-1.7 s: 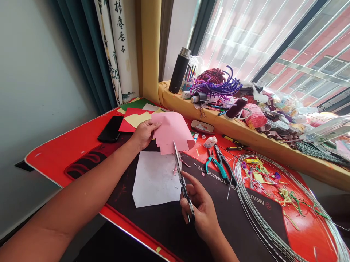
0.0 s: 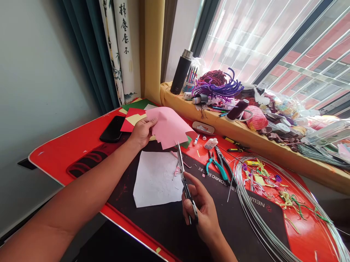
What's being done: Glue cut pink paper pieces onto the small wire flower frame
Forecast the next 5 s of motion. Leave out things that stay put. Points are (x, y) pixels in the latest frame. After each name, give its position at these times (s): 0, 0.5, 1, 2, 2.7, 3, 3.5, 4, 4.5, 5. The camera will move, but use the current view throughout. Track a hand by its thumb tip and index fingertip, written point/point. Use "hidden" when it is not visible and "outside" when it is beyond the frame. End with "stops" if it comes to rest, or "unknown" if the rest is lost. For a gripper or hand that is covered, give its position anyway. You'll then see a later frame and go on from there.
large pink paper sheet: (168, 127) (168, 123) (158, 113) (167, 125) (157, 117) stops
metal scissors: (185, 182) (187, 180) (191, 179) (192, 179) (189, 179) (189, 178) (190, 179) (188, 179) stops
left hand: (160, 119)/(158, 117) (157, 117)/(155, 115) (150, 114)/(150, 109) (154, 126)/(153, 123) (157, 126)/(155, 125) (153, 122)/(150, 120) (154, 133)/(164, 127) (160, 125)/(159, 126) (144, 124)/(145, 122) (153, 124)/(150, 120)
right hand: (184, 196)/(181, 173) (185, 190)/(184, 171) (188, 185)/(184, 172) (190, 183)/(185, 171) (188, 183)/(182, 171) (187, 183)/(182, 171) (189, 182)/(183, 172) (185, 183)/(182, 172) stops

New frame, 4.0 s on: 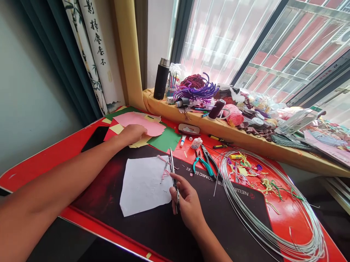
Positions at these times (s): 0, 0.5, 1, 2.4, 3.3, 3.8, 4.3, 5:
large pink paper sheet: (141, 122) (140, 123) (140, 123) (160, 133) (165, 138) (164, 141) stops
metal scissors: (174, 180) (172, 181) (172, 182) (178, 178) (183, 174) (184, 175) stops
left hand: (146, 131)/(144, 132) (128, 132)/(130, 130) (137, 132)/(135, 127) (145, 134)/(145, 127) (150, 139)/(150, 131) (150, 141)/(151, 132) stops
right hand: (170, 185)/(168, 175) (168, 185)/(166, 176) (167, 186)/(165, 176) (174, 189)/(173, 172) (181, 184)/(179, 168) stops

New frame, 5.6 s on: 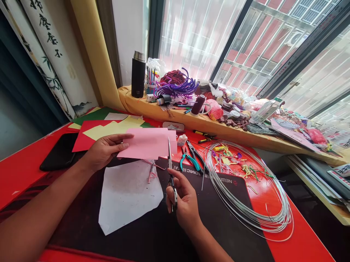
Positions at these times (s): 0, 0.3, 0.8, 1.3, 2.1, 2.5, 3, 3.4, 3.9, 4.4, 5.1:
large pink paper sheet: (147, 143) (147, 143) (140, 133) (141, 136) (151, 154) (148, 159) (125, 196) (115, 201) (114, 205) stops
metal scissors: (171, 175) (171, 174) (167, 178) (174, 172) (186, 175) (183, 175) (160, 175) stops
left hand: (131, 145)/(132, 136) (131, 145)/(132, 134) (125, 138)/(123, 128) (126, 139)/(125, 130) (134, 151)/(135, 141) (130, 146)/(138, 143) (148, 187)/(157, 174) (149, 196)/(155, 185) (143, 193)/(152, 188) (140, 210)/(147, 195) (132, 213)/(142, 197)
right hand: (167, 185)/(166, 170) (167, 185)/(165, 171) (163, 190)/(158, 177) (170, 180)/(166, 173) (181, 171)/(178, 165) (178, 173)/(176, 174) (155, 196)/(152, 199) (151, 197)/(152, 200) (155, 191)/(154, 194) (153, 193)/(151, 193) (154, 192)/(151, 191)

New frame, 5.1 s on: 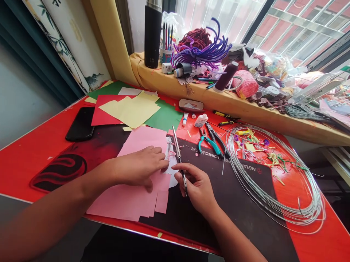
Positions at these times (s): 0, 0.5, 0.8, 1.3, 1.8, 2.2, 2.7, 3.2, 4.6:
large pink paper sheet: (134, 178) (134, 178) (134, 179) (133, 176) (133, 191) (135, 181) (135, 183) (134, 184) (114, 120)
metal scissors: (179, 159) (179, 159) (181, 158) (181, 159) (179, 159) (181, 157) (184, 157) (184, 157) (186, 152)
small pink paper square: hidden hidden hidden hidden hidden hidden (173, 164) (172, 168) (175, 150)
left hand: (151, 188)/(160, 175) (155, 180)/(167, 175) (155, 189)/(175, 179) (161, 178)/(165, 181) (163, 158)/(160, 160) (163, 153)/(161, 155) (166, 152)/(164, 153) (164, 151)/(162, 153) (178, 151)/(174, 155)
right hand: (174, 173)/(170, 171) (174, 172)/(170, 171) (174, 172)/(171, 169) (175, 171)/(171, 168) (174, 172)/(170, 169) (175, 170)/(173, 168) (177, 168)/(178, 172) (177, 169)/(177, 172) (181, 165)/(177, 163)

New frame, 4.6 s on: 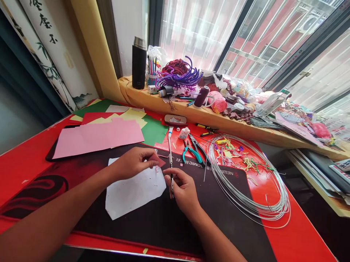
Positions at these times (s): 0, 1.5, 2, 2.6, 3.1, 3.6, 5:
small pink paper square: (159, 162) (156, 160) (168, 159) (169, 159) (169, 160) (169, 160) (161, 169)
small wire flower frame: (157, 168) (157, 168) (157, 159) (157, 162) (157, 162) (158, 163) (163, 184)
left hand: (162, 162)/(159, 166) (154, 158)/(154, 162) (152, 149)/(153, 148) (151, 153)/(159, 149) (153, 153)/(161, 151) (153, 155)/(161, 150) (159, 162)/(164, 158)
right hand: (165, 175)/(162, 174) (165, 174)/(165, 165) (169, 161)/(168, 167) (171, 162)/(170, 168) (171, 163)/(170, 169) (171, 163)/(169, 169) (163, 170)/(163, 178)

